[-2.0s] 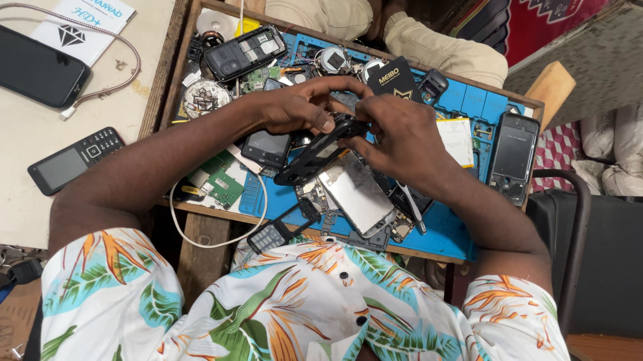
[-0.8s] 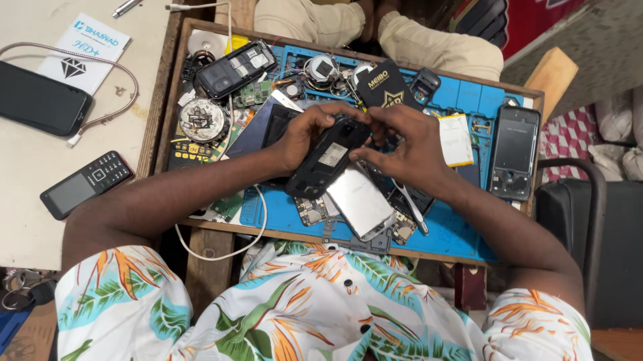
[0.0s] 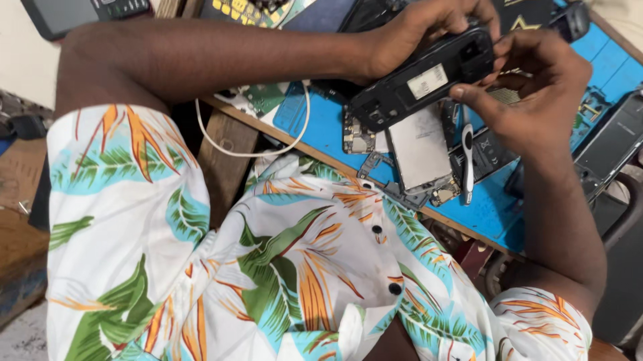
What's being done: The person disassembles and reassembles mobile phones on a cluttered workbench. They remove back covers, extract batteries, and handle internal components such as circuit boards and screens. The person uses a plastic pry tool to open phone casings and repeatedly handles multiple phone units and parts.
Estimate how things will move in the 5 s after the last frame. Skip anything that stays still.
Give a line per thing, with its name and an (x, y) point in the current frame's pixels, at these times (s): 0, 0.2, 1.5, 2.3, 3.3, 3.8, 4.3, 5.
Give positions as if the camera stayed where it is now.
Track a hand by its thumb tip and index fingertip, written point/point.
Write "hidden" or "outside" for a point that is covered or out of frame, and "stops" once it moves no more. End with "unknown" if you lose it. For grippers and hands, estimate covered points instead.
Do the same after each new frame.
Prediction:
black phone back housing frame: (424, 80) (424, 75) (422, 76) (444, 89) (453, 86) (478, 127) (594, 48) (534, 72)
grey metal phone chassis: (427, 80) (427, 77) (426, 78) (442, 88) (444, 73) (442, 72) (436, 78) (444, 44)
left hand: (464, 22)/(495, 35) (465, 21)/(496, 34) (465, 32)/(499, 46) (480, 43)/(523, 42) (487, 17)/(510, 40) (480, 5)/(505, 30) (478, 21)/(515, 25) (508, 47)/(488, 21)
right hand: (460, 87)/(498, 57) (462, 80)/(499, 51) (438, 114)/(474, 104) (474, 81)/(510, 53) (488, 84)/(511, 44) (515, 115)/(535, 70) outside (555, 58)/(580, 31)

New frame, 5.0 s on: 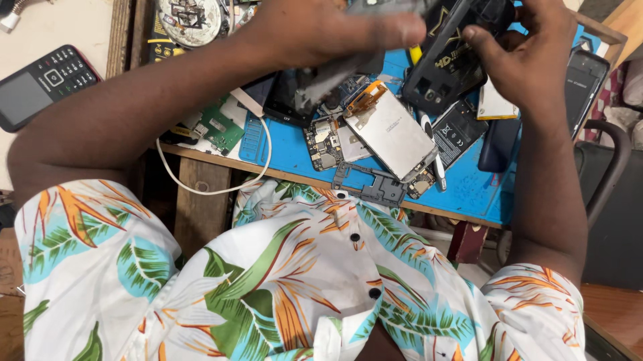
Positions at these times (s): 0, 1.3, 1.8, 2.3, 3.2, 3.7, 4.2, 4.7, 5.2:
black phone back housing frame: (457, 50) hidden hidden hidden hidden (316, 34) stops
grey metal phone chassis: (352, 50) (297, 20) (308, 51) (314, 55) (372, 56) (437, 78) (428, 101) (426, 103) (419, 100)
phone screen with silver back: (392, 132) (392, 132) (385, 128) (377, 131) (389, 125) stops
left hand: (403, 42)/(389, 16) outside/(363, 15) outside/(337, 11) outside/(336, 24) outside/(380, 5) (392, 25)/(418, 44) (402, 129)/(415, 115) (404, 135)/(420, 108) (405, 123)/(419, 106)

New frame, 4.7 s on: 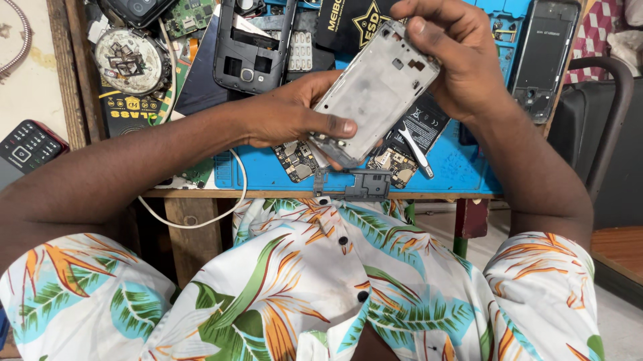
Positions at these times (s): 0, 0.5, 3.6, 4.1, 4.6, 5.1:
grey metal phone chassis: (375, 92) (369, 89) (287, 4) outside outside (353, 10)
left hand: (354, 132)/(374, 97) (356, 118)/(374, 94) outside outside outside (329, 45)/outside
right hand: (417, 27)/(402, 25) (418, 36)/(399, 24) (379, 73)/(381, 58) (355, 80)/(365, 69) (356, 68)/(361, 54) (421, 29)/(408, 11)

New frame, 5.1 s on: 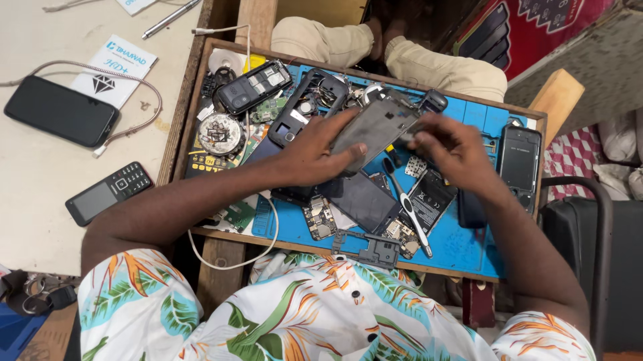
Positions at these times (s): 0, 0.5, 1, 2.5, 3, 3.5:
grey metal phone chassis: (375, 130) (349, 97) (347, 107) (344, 115) (350, 114) (346, 99)
phone screen with silver back: (360, 201) (360, 201) (364, 200) (444, 150) stops
left hand: (359, 148)/(359, 109) (344, 113)/(343, 83) (346, 119)/(345, 90) (345, 119)/(344, 96) (340, 126)/(345, 92) (346, 112)/(343, 77)
right hand: (418, 144)/(410, 134) (361, 207)/(377, 182) (375, 205)/(386, 186) unknown

